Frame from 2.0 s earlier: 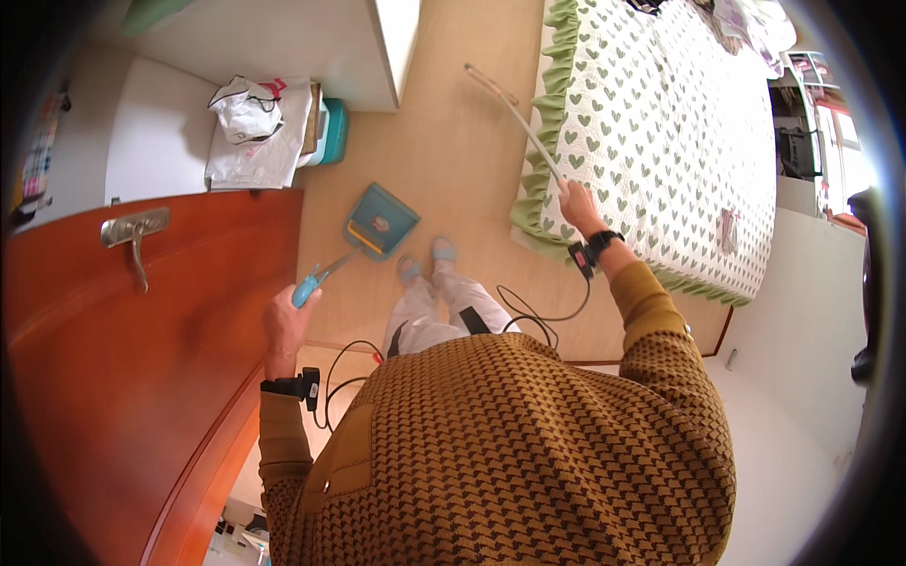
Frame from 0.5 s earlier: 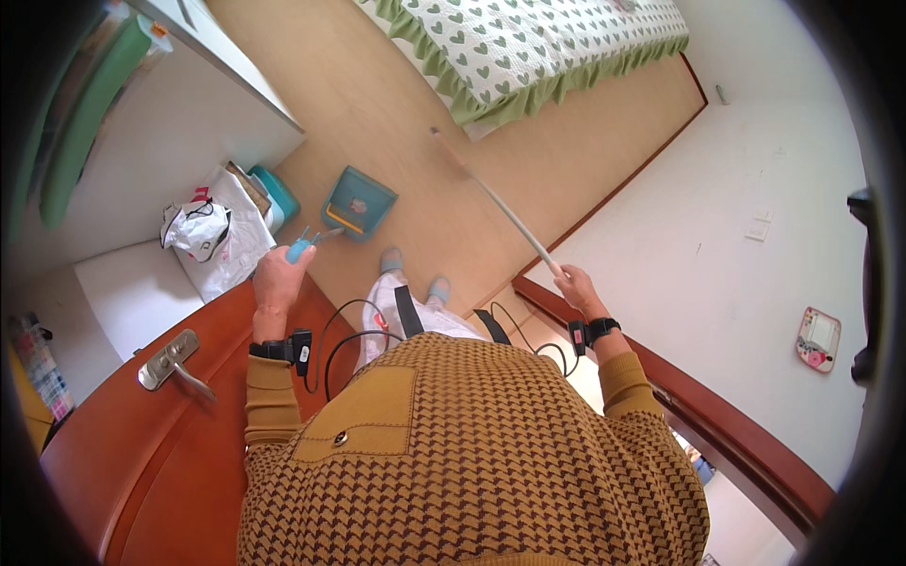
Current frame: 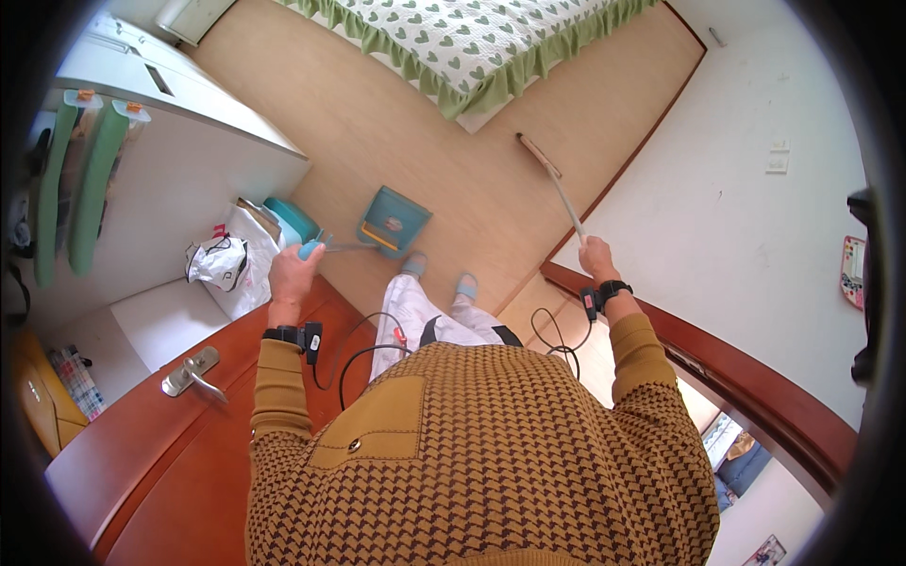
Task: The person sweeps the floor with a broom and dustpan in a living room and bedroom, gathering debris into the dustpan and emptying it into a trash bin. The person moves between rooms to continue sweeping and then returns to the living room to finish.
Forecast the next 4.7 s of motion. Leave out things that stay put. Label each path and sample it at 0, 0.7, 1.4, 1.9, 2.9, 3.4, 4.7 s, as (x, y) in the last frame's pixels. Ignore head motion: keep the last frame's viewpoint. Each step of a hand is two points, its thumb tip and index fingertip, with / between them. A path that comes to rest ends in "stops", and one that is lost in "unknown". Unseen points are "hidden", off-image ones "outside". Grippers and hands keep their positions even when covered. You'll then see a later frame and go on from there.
long-handled teal dustpan: (391, 224) (373, 215) (405, 193) (400, 202) (380, 213) (362, 209) (337, 224)
pink broom with metal handle: (561, 194) (472, 228) (565, 138) (500, 220) (486, 237) (535, 182) (428, 225)
left hand: (321, 246)/(305, 257) (313, 233)/(299, 245) (315, 213)/(297, 226) (311, 196)/(296, 207) (311, 203)/(295, 211) (309, 222)/(294, 232) (311, 251)/(302, 264)
right hand: (582, 245)/(583, 247) (561, 287)/(568, 288) (583, 186)/(583, 186) (554, 285)/(553, 274) (521, 291)/(525, 297) (559, 237)/(563, 241) (513, 248)/(516, 244)

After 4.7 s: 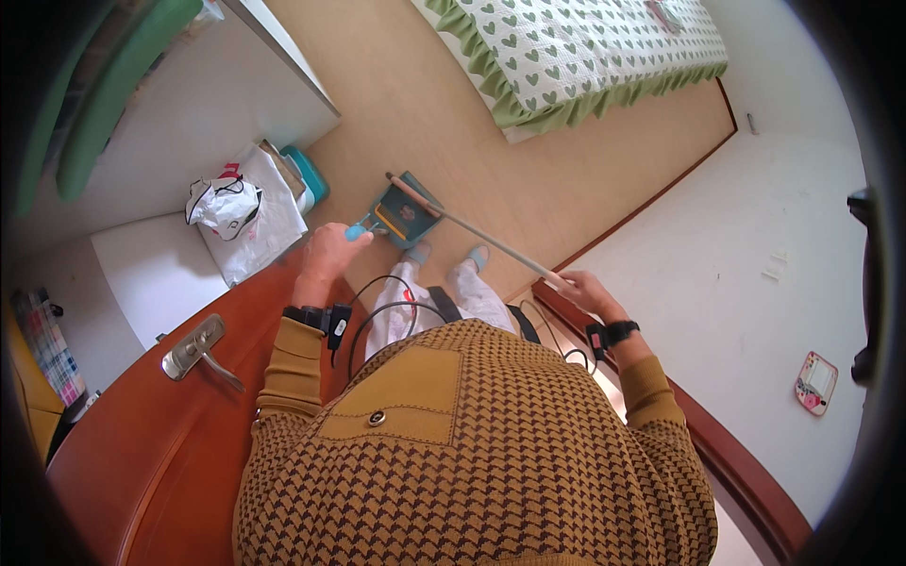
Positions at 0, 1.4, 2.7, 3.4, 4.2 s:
long-handled teal dustpan: (403, 214) (532, 310) (591, 486) (552, 535) outside
pink broom with metal handle: (481, 236) (547, 441) (482, 508) (461, 537) outside
left hand: (369, 235)/(350, 244) (447, 252)/(448, 246) (602, 437)/(597, 437) (582, 510)/(582, 506) (530, 549)/(531, 548)
right hand: (558, 283)/(557, 279) (524, 463)/(521, 467) (459, 519)/(457, 513) (446, 537)/(442, 538) outside

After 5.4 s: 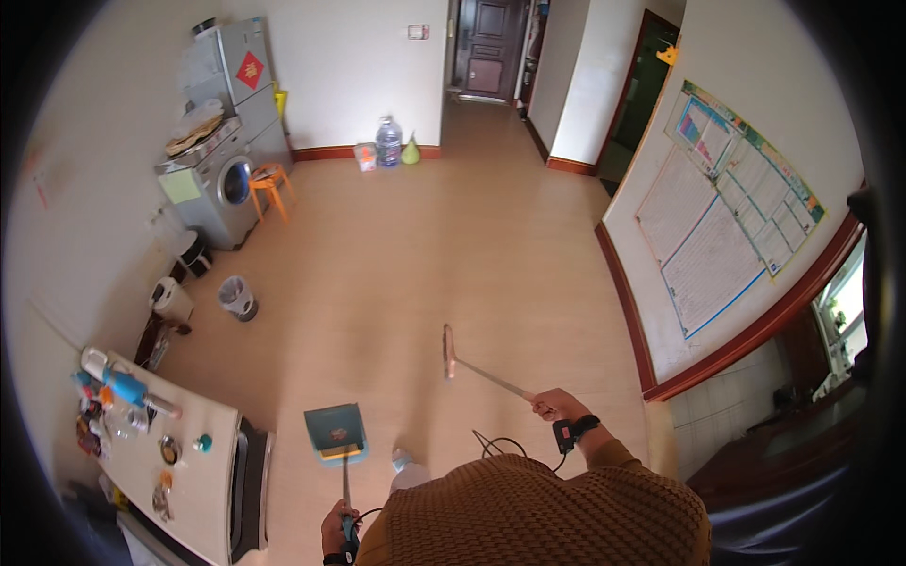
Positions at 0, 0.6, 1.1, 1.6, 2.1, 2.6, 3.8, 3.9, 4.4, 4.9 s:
long-handled teal dustpan: (337, 436) (248, 355) (200, 279) (195, 264) (204, 269) (206, 271) (203, 266) (202, 264) (206, 262) (210, 254)
pink broom with metal handle: (488, 376) (412, 318) (343, 264) (322, 279) (322, 279) (324, 276) (320, 276) stops
left hand: (343, 508)/(346, 503) (281, 429)/(282, 433) (234, 366)/(233, 367) (207, 353)/(200, 346) (211, 349)/(204, 338) (217, 343)/(220, 348) (212, 337)/(209, 339) (211, 335)/(207, 337) (216, 338)/(212, 340) (203, 336)/(206, 338)
right hand: (531, 399)/(534, 404) (450, 327)/(456, 329) (378, 260)/(385, 260) (355, 272)/(361, 271) (360, 272)/(365, 270) (358, 267)/(364, 264) (357, 265)/(362, 263) (355, 264)/(360, 262) (354, 271)/(360, 269) (346, 265)/(352, 265)

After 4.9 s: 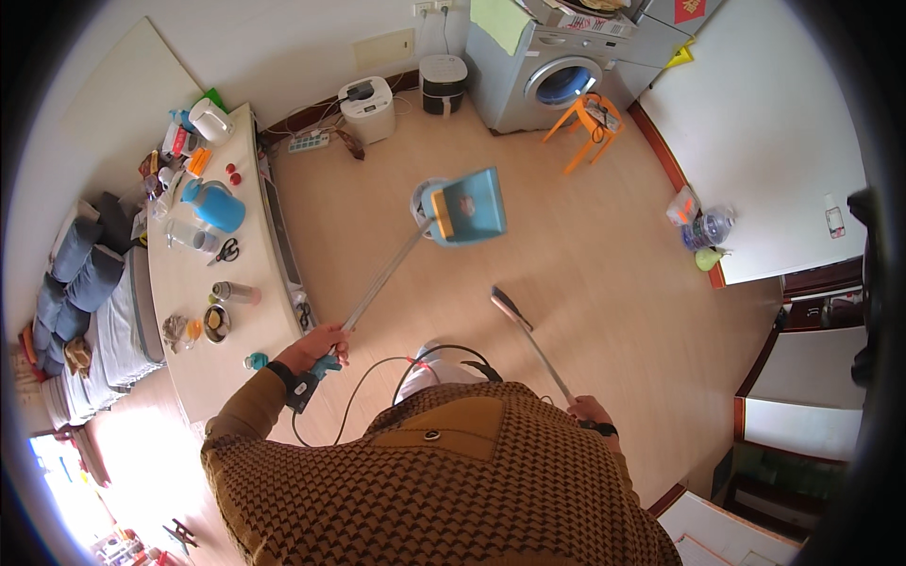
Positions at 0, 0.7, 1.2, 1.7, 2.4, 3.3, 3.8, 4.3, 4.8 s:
long-handled teal dustpan: (463, 209) (410, 300) (413, 302) (409, 289) (414, 290) (430, 284) (443, 283) (462, 306) (519, 372)
pink broom with metal handle: (541, 354) (550, 323) (474, 303) (397, 287) (402, 287) (431, 294) (440, 301) (451, 312) (511, 360)
left hand: (350, 334)/(351, 336) (395, 315)/(390, 328) (393, 296)/(398, 313) (422, 295)/(444, 319) (440, 297)/(459, 314) (449, 310)/(453, 323) (442, 325)/(447, 330) (447, 304)/(453, 323) (523, 331)/(521, 342)
right hand: (568, 409)/(572, 411) (599, 371)/(597, 373) (538, 303)/(542, 311) (432, 290)/(444, 302) (443, 293)/(453, 312) (442, 331)/(452, 336) (431, 336)/(437, 342) (606, 429)/(603, 437) outside

